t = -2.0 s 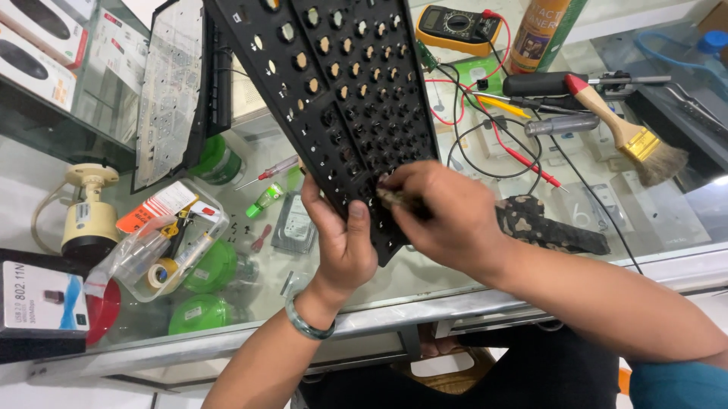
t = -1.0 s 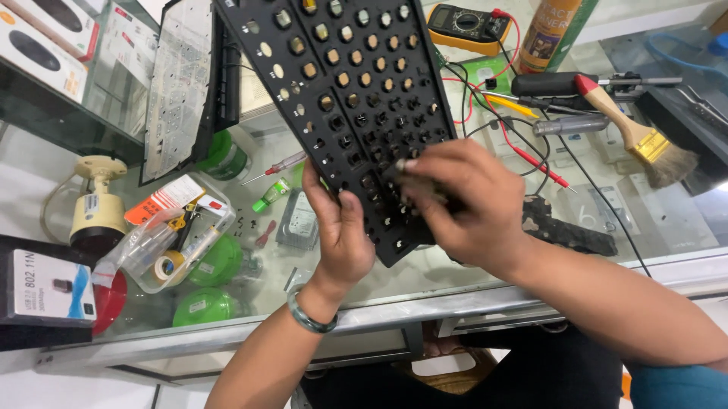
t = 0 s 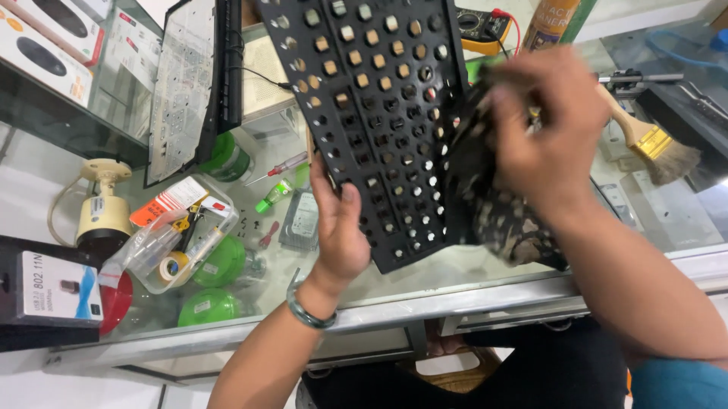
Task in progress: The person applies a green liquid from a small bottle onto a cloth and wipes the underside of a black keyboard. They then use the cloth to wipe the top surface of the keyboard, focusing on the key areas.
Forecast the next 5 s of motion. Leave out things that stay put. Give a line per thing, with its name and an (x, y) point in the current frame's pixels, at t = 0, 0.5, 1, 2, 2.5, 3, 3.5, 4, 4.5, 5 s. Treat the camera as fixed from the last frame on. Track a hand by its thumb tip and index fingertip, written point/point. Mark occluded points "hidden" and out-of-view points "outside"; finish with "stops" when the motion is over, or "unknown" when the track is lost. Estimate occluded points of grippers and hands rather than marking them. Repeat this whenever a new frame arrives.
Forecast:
black keyboard top frame without keys: (373, 77) (366, 3) (376, 25) (350, 37) (348, 43) (323, 53) (311, 49) (323, 46) (408, 50) (424, 63)
camouflage cloth: (495, 193) (501, 187) (503, 201) (499, 189) (485, 174) (479, 230) (462, 232) (490, 195) (510, 188) (503, 193)
left hand: (348, 186)/(330, 143) (333, 146)/(318, 100) (338, 155)/(324, 113) (325, 150)/(311, 106) (323, 146)/(310, 104) (305, 145)/(288, 111) (296, 139)/(283, 113) (318, 145)/(295, 111) (363, 172)/(353, 133) (356, 173)/(351, 131)
right hand: (504, 88)/(494, 73) (493, 77)/(502, 37) (447, 127)/(455, 90) (474, 98)/(491, 88) (488, 93)/(505, 74) (400, 187)/(390, 186) (417, 179)/(403, 175) (501, 120)/(462, 100) (488, 105)/(504, 62) (507, 117)/(479, 87)

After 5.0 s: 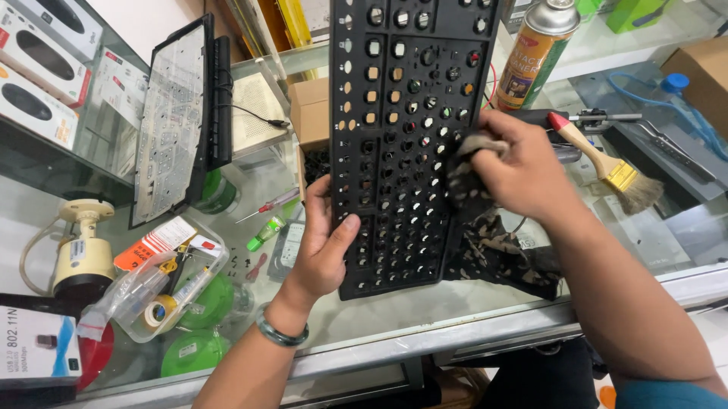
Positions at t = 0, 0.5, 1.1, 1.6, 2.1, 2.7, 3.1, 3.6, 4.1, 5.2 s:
black keyboard top frame without keys: (407, 114) (421, 119) (412, 127) (412, 135) (379, 223) (387, 227) (382, 222) (398, 231) (394, 234) (398, 215)
camouflage cloth: (487, 229) (491, 226) (487, 227) (498, 214) (488, 250) (485, 248) (488, 237) (428, 214) (411, 219) (434, 199)
left hand: (348, 216)/(342, 176) (350, 221)/(348, 181) (338, 218)/(340, 178) (337, 226)/(339, 184) (328, 202)/(326, 172) (338, 202)/(334, 169) (333, 196)/(327, 161) (347, 200)/(338, 170) (348, 201)/(341, 173) (335, 193)/(342, 166)
right hand: (485, 159)/(459, 133) (479, 138)/(468, 121) (476, 156)/(486, 126) (499, 122)/(485, 99) (433, 211)/(427, 185) (433, 208)/(420, 188) (457, 177)/(443, 147) (401, 220)/(423, 148) (400, 209)/(396, 173) (431, 188)/(429, 183)

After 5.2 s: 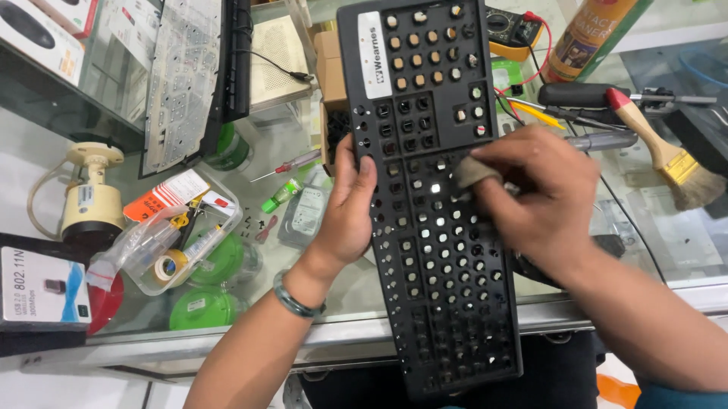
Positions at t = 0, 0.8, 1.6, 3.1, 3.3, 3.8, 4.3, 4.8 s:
black keyboard top frame without keys: (432, 191) (437, 203) (443, 219) (433, 231) (424, 231) (430, 228) (431, 237) (416, 225)
camouflage cloth: (480, 176) (498, 222) (476, 225) (359, 182) (479, 205) (487, 219) (502, 221) (497, 226)
left hand: (366, 160)/(374, 130) (333, 175)/(367, 125) (348, 143)/(368, 132) (307, 157)/(350, 111) (355, 168)/(361, 111) (366, 159)/(353, 112) (371, 162)/(365, 113) (349, 147)/(350, 102)
right hand: (478, 163)/(478, 158) (363, 63)/(349, 62) (395, 281)/(373, 284) (372, 193)/(356, 197) (372, 82)/(337, 88) (389, 109)/(352, 121) (408, 101)/(378, 105) (398, 106)/(364, 109)

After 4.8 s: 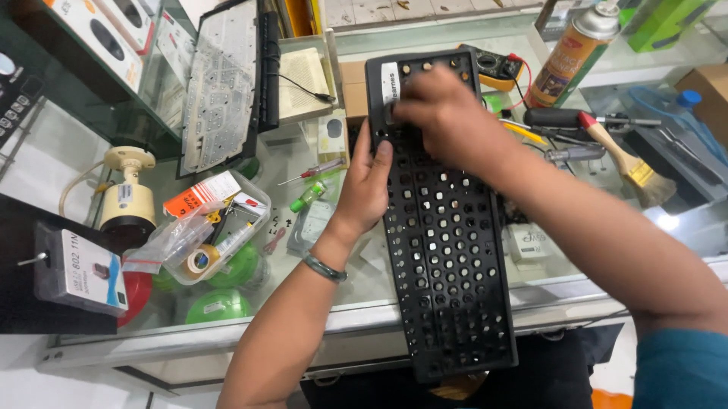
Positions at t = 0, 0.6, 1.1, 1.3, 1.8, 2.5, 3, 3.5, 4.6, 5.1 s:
black keyboard top frame without keys: (438, 210) (438, 212) (439, 200) (437, 198) (442, 210) (436, 216) (443, 218) (432, 191) (412, 136) (391, 122)
camouflage cloth: (506, 208) (494, 162) (506, 125) (484, 110) (468, 113) (464, 136) (455, 144) (533, 119) (497, 163) (455, 146)
left hand: (385, 142)/(381, 109) (379, 141)/(372, 110) (382, 139)/(369, 110) (378, 141)/(369, 112) (378, 146)/(371, 113) (371, 148)/(364, 122) (381, 146)/(374, 122) (386, 139)/(362, 105) (354, 133)/(355, 104) (365, 140)/(340, 102)
right hand: (422, 113)/(395, 114) (469, 71)/(427, 70) (509, 84)/(514, 81) (483, 111)/(481, 107) (464, 134)/(444, 140) (461, 146)/(450, 160) (461, 140)/(447, 150) (616, 60)/(613, 41) (474, 156)/(490, 155) (443, 175)/(456, 169)

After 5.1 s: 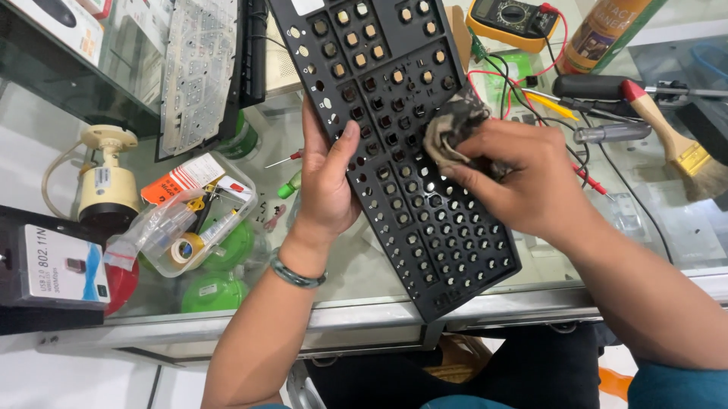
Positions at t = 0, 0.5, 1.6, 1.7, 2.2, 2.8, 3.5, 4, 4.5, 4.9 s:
black keyboard top frame without keys: (384, 102) (377, 102) (358, 94) (357, 92) (345, 94) (251, 86) (263, 51) (229, 51) (252, 49) (256, 48)
camouflage cloth: (461, 134) (465, 136) (465, 137) (464, 134) (499, 105) (507, 186) (506, 141) (465, 131) (466, 140) (447, 143)
left hand: (352, 125)/(324, 76) (350, 127)/(322, 83) (340, 139)/(293, 95) (338, 139)/(294, 92) (297, 116)/(266, 77) (214, 125)/(230, 85) (354, 153)/(326, 102) (346, 144)/(315, 98) (362, 153)/(337, 108) (369, 151)/(344, 111)
right hand: (445, 169)/(461, 162) (423, 195)/(412, 165) (416, 223)/(403, 158) (422, 198)/(410, 164) (551, 102)/(543, 75) (503, 107)/(491, 98) (560, 79)/(524, 57) (473, 125)/(477, 105) (477, 127)/(464, 114) (452, 155)/(435, 153)

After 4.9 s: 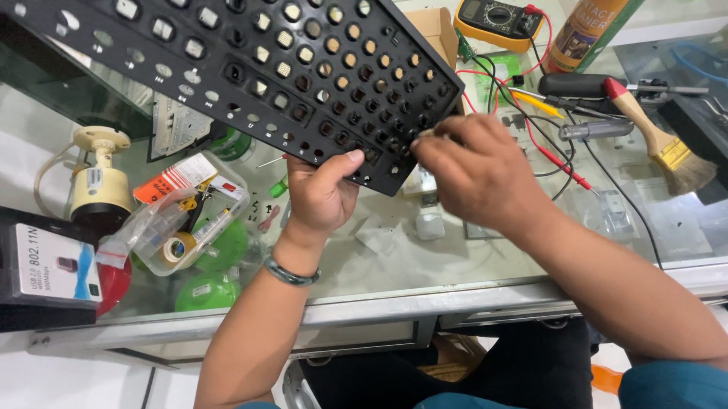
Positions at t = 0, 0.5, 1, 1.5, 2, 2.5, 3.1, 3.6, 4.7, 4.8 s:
black keyboard top frame without keys: (245, 48) (247, 46) (252, 46) (258, 45) (268, 53) (254, 54) (268, 51) (259, 49) (269, 51) (269, 53)
camouflage cloth: (432, 139) (510, 153) (455, 128) (464, 111) (499, 134) (467, 144) (443, 156) (460, 167) (506, 134) (504, 136)
left hand: (357, 148)/(332, 109) (348, 150)/(321, 102) stops
right hand: (437, 151)/(421, 148) (434, 158)/(415, 155) (454, 123)/(442, 120) (464, 113)/(457, 128) (530, 74)/(541, 67) (465, 111)/(472, 96) (445, 140)/(425, 137) (464, 117)/(450, 115) (568, 67)/(555, 49) (548, 66)/(551, 54)

